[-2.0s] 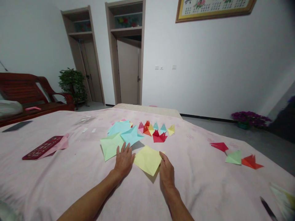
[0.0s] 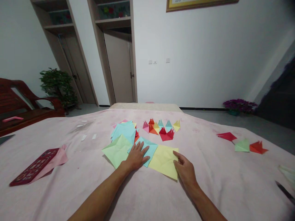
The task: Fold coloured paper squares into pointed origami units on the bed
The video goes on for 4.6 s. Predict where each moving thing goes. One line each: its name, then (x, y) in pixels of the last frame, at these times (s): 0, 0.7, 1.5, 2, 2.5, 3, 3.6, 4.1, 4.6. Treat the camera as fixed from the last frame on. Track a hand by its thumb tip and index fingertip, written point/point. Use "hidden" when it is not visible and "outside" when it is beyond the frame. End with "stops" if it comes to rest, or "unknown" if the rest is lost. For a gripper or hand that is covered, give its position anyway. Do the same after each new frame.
light blue paper square: (146, 150) (137, 150) (124, 136) (124, 136) (124, 136) (124, 136) (124, 136) (132, 150) (135, 149)
yellow paper square: (165, 161) (126, 129) (128, 137) (131, 141) (131, 142) (128, 141) (120, 144) (115, 141) (118, 141)
light green paper square: (118, 150) (118, 150) (110, 149) (125, 135) (124, 135) (121, 135) (122, 137) (106, 138) (104, 138)
stack of coloured paper squares: (125, 131) (125, 131) (125, 131) (122, 131) (120, 133) (117, 123) (119, 131) (106, 145) (106, 145)
left hand: (149, 157)/(149, 147) (142, 161)/(145, 159) (103, 147)/(103, 146) (121, 133)/(116, 130) (121, 132)/(120, 132) (115, 130)/(112, 125) (116, 134)/(114, 132) (103, 138)/(92, 131) (117, 143)/(116, 136)
right hand: (175, 160)/(175, 152) (136, 145)/(128, 141) (133, 136)/(139, 129) (135, 133)/(138, 129) (127, 132)/(128, 132) (125, 131)/(125, 125) (125, 138)/(124, 130) (147, 151)/(149, 141) (151, 150)/(151, 152)

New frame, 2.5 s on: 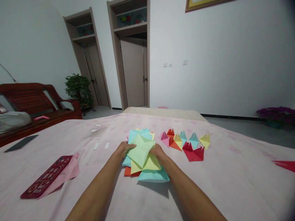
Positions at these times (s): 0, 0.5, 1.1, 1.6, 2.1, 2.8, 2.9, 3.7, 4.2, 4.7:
light blue paper square: (155, 174) (155, 174) (155, 174) (159, 185) (165, 186) (192, 198) (192, 201) (195, 202) (191, 199) (192, 200)
yellow paper square: (150, 161) (149, 164) (138, 166) (130, 155) (132, 155) (127, 161) stops
light green paper square: (141, 150) (139, 152) (139, 155) (119, 150) stops
stack of coloured paper squares: (140, 152) (138, 141) (139, 149) (120, 161) (120, 160) (120, 165) stops
left hand: (138, 146)/(135, 144) (132, 145)/(128, 136) (133, 149)/(130, 145) (116, 151)/(106, 140) (132, 158)/(130, 148) (160, 184)/(170, 179) (160, 188)/(169, 184) (182, 213)/(184, 196) (177, 189)/(179, 174) (175, 191)/(168, 170)
right hand: (145, 147)/(145, 145) (145, 149)/(144, 139) (144, 157)/(143, 145) (172, 178)/(172, 161) (178, 177)/(178, 180) (200, 200)/(184, 186) (201, 201)/(183, 182) (203, 187)/(191, 174) (183, 196)/(180, 176) (192, 192)/(192, 174)

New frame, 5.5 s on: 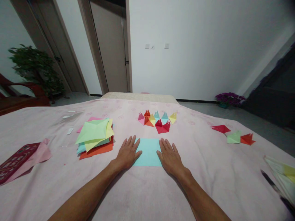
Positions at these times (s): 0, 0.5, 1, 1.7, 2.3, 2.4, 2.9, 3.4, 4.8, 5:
light blue paper square: (148, 152) (147, 152) (148, 149) (148, 148) (146, 148) (146, 148) (146, 145) (145, 146) (146, 147) (147, 159)
left hand: (140, 152)/(140, 141) (142, 171)/(143, 150) (138, 162)/(146, 151) (140, 156)/(147, 148) (137, 156)/(146, 150) (136, 156)/(145, 149) (137, 149)/(136, 151) (135, 148)/(132, 148) (136, 148)/(138, 145) (135, 150)/(138, 149)
right hand: (159, 152)/(160, 142) (163, 169)/(149, 152) (163, 157)/(152, 149) (156, 157)/(148, 152) (156, 155)/(148, 149) (158, 154)/(150, 149) (157, 148)/(157, 152) (156, 146)/(155, 144) (160, 153)/(157, 154) (161, 155)/(155, 149)

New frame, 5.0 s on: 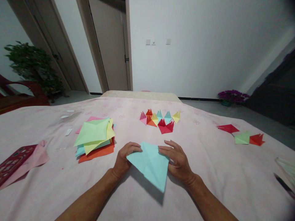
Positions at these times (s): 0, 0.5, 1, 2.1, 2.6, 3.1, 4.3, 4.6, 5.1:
light blue paper square: (151, 163) (151, 158) (150, 153) (147, 147) (148, 149) (147, 148) (150, 151) (150, 150) (152, 149)
left hand: (138, 153)/(142, 153) (137, 152)/(144, 148) (139, 158)/(142, 156) (150, 169)/(151, 151) (142, 162)/(141, 146) (137, 155)/(139, 147) (145, 155)/(147, 145) (140, 149)/(142, 145) (141, 157)/(142, 157)
right hand: (166, 158)/(160, 152) (167, 151)/(159, 149) (163, 156)/(159, 156) (153, 157)/(148, 147) (157, 156)/(157, 144) (163, 152)/(161, 152) (169, 158)/(159, 145) (166, 153)/(160, 150) (164, 164)/(155, 158)

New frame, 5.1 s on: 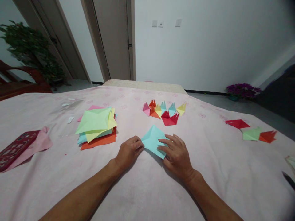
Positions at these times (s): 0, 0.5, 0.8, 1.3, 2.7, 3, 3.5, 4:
left hand: (143, 148)/(145, 148) (141, 143)/(141, 144) (141, 144)/(141, 145) (142, 144)/(140, 144) (142, 155)/(149, 147) stops
right hand: (167, 156)/(158, 150) (163, 147)/(160, 147) (164, 151)/(158, 149) (161, 147)/(167, 154) (157, 134)/(158, 122) (160, 136)/(156, 135) (163, 137)/(159, 137) (167, 134)/(158, 129)

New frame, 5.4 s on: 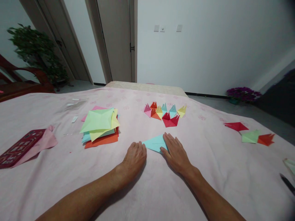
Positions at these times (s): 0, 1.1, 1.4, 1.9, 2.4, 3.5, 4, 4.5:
left hand: (140, 153)/(144, 146) (151, 153)/(156, 148) (147, 150)/(152, 151) (136, 144)/(146, 141) (147, 149)/(150, 149) (146, 148)/(148, 147) (145, 150)/(149, 149) (146, 151)/(146, 151)
right hand: (162, 148)/(163, 136) (161, 154)/(156, 143) (162, 154)/(155, 142) (170, 149)/(161, 145) (166, 157)/(156, 148) (164, 156)/(158, 150) (162, 151)/(159, 148) (162, 152)/(158, 148)

